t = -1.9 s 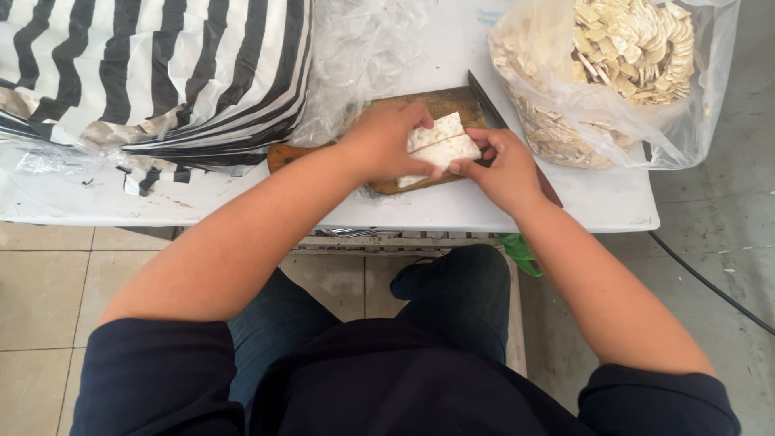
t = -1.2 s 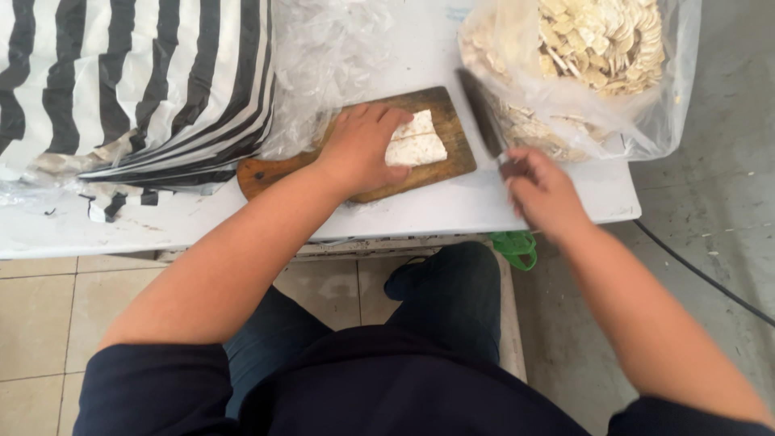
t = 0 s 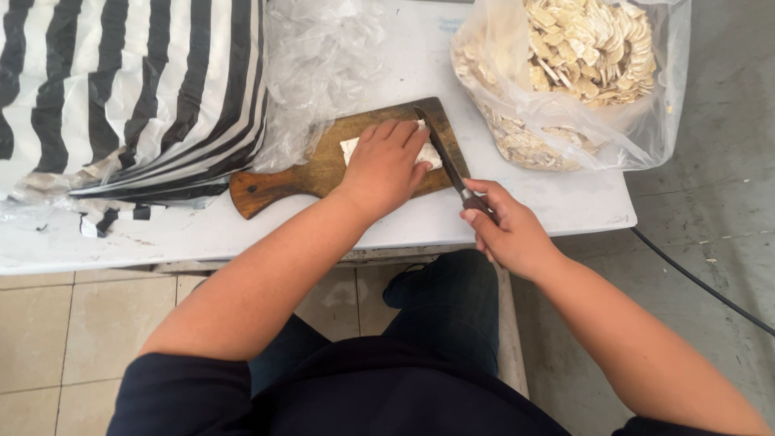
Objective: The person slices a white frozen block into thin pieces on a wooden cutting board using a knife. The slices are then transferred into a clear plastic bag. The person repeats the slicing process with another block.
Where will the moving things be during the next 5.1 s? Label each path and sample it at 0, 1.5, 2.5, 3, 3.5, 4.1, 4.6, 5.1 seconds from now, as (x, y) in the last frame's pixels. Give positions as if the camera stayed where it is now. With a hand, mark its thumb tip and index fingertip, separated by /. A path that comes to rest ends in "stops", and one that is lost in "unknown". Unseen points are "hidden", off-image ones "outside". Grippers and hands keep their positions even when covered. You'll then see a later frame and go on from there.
dark-handled kitchen knife: (458, 180) (462, 183) (459, 179) (443, 175) (456, 185) (445, 190) (452, 188) (437, 183)
right hand: (465, 216)/(462, 183) (482, 229)/(473, 188) (479, 225)/(469, 183) (463, 214)/(450, 174) (481, 229)/(471, 187) (469, 227)/(456, 189) (478, 230)/(468, 189) (460, 218)/(448, 180)

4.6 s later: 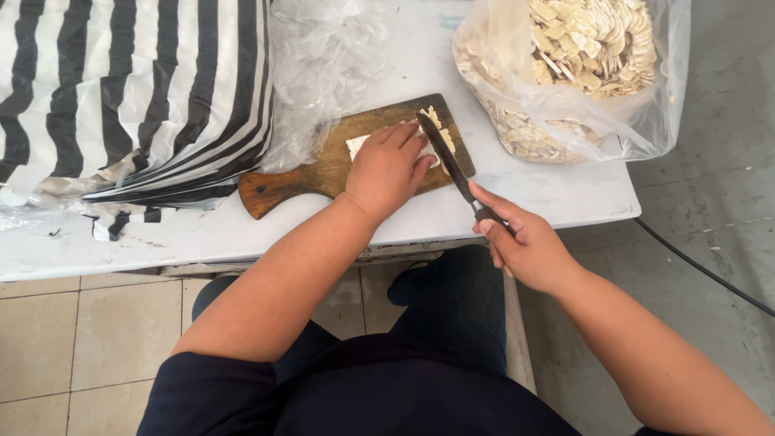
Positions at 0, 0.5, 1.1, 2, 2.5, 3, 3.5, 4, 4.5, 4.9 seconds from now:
dark-handled kitchen knife: (463, 185) (448, 180) (459, 186) (460, 184) (448, 183) (460, 187) (453, 186) (457, 195) (454, 191) (446, 189)
right hand: (485, 228)/(473, 187) (466, 216)/(453, 178) (481, 226)/(469, 185) (480, 221)/(468, 184) (467, 218)/(454, 180) (478, 222)/(465, 182) (474, 225)/(460, 184) (475, 230)/(461, 191) (476, 229)/(461, 189) (467, 227)/(451, 188)

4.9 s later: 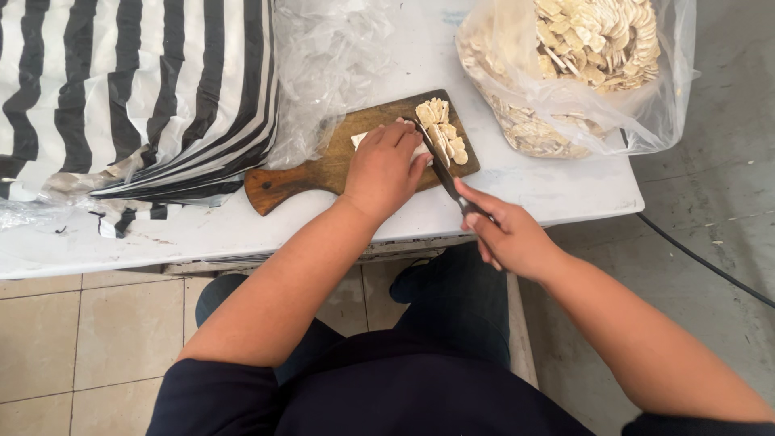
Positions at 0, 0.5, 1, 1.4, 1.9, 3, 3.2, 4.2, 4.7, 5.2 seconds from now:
right hand: (471, 223)/(456, 185) (485, 225)/(470, 184) (462, 211)/(448, 174) (481, 218)/(468, 178) (475, 222)/(458, 182) (485, 232)/(469, 191) (480, 228)/(464, 188) (480, 234)/(464, 193) (463, 225)/(449, 186) (477, 230)/(464, 190)

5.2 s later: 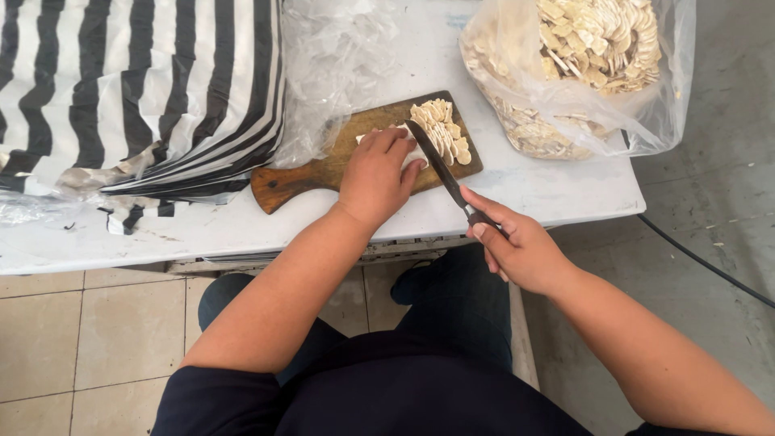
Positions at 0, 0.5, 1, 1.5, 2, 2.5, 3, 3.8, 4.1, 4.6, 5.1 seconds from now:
dark-handled kitchen knife: (455, 191) (439, 181) (457, 190) (449, 192) (456, 201) (463, 197) (452, 191) (458, 191) (448, 185) (457, 198) (460, 193)
right hand: (478, 232)/(465, 191) (458, 212)/(443, 176) (476, 223)/(463, 186) (472, 228)/(456, 189) (478, 237)/(462, 200) (487, 231)/(478, 193) (474, 221)/(465, 199) (485, 227)/(474, 203) (471, 218)/(462, 194) (478, 228)/(467, 204) (486, 229)/(473, 203)

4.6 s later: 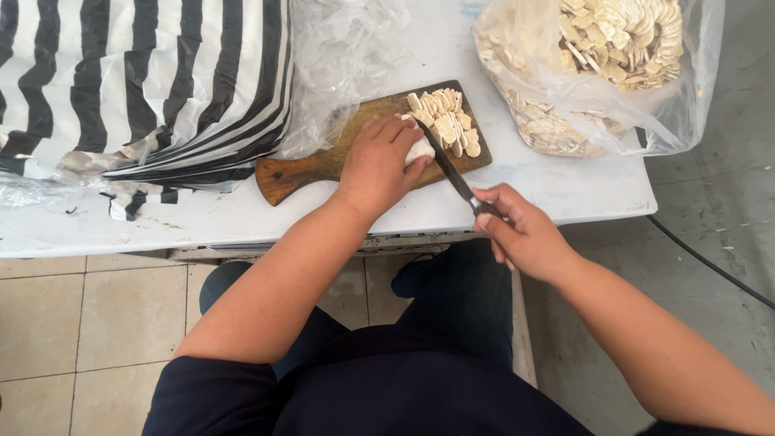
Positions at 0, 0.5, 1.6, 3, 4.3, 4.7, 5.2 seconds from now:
dark-handled kitchen knife: (461, 188) (464, 183) (460, 184) (439, 164) (454, 187) (456, 185) (441, 175)
right hand: (481, 219)/(471, 195) (490, 221)/(478, 194) (481, 215)/(469, 191) (456, 194)/(447, 169) (474, 218)/(465, 195) (482, 220)/(470, 195) (459, 203)/(449, 178)

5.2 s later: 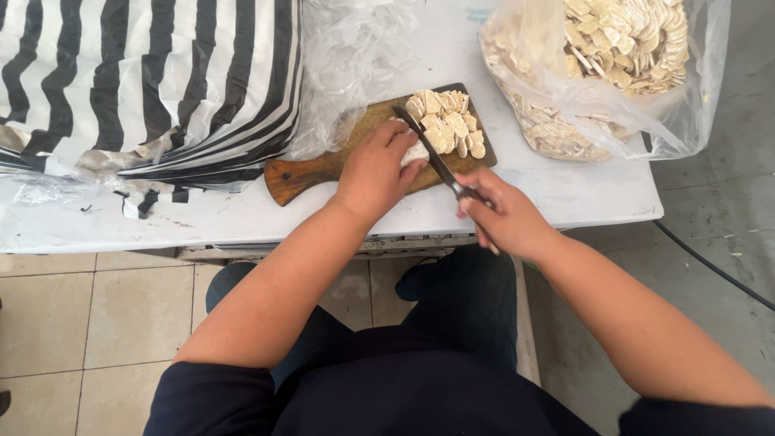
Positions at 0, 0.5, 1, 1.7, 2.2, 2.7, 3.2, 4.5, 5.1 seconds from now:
dark-handled kitchen knife: (447, 177) (461, 181) (441, 168) (461, 188) (451, 185) (461, 185) (449, 181) (441, 172) (462, 188)
right hand: (464, 205)/(455, 180) (486, 218)/(473, 191) (459, 200)/(449, 175) (487, 224)/(475, 199) (469, 212)/(459, 189) (483, 220)/(471, 194) (467, 211)/(456, 188) (459, 202)/(449, 176) (485, 223)/(474, 198)

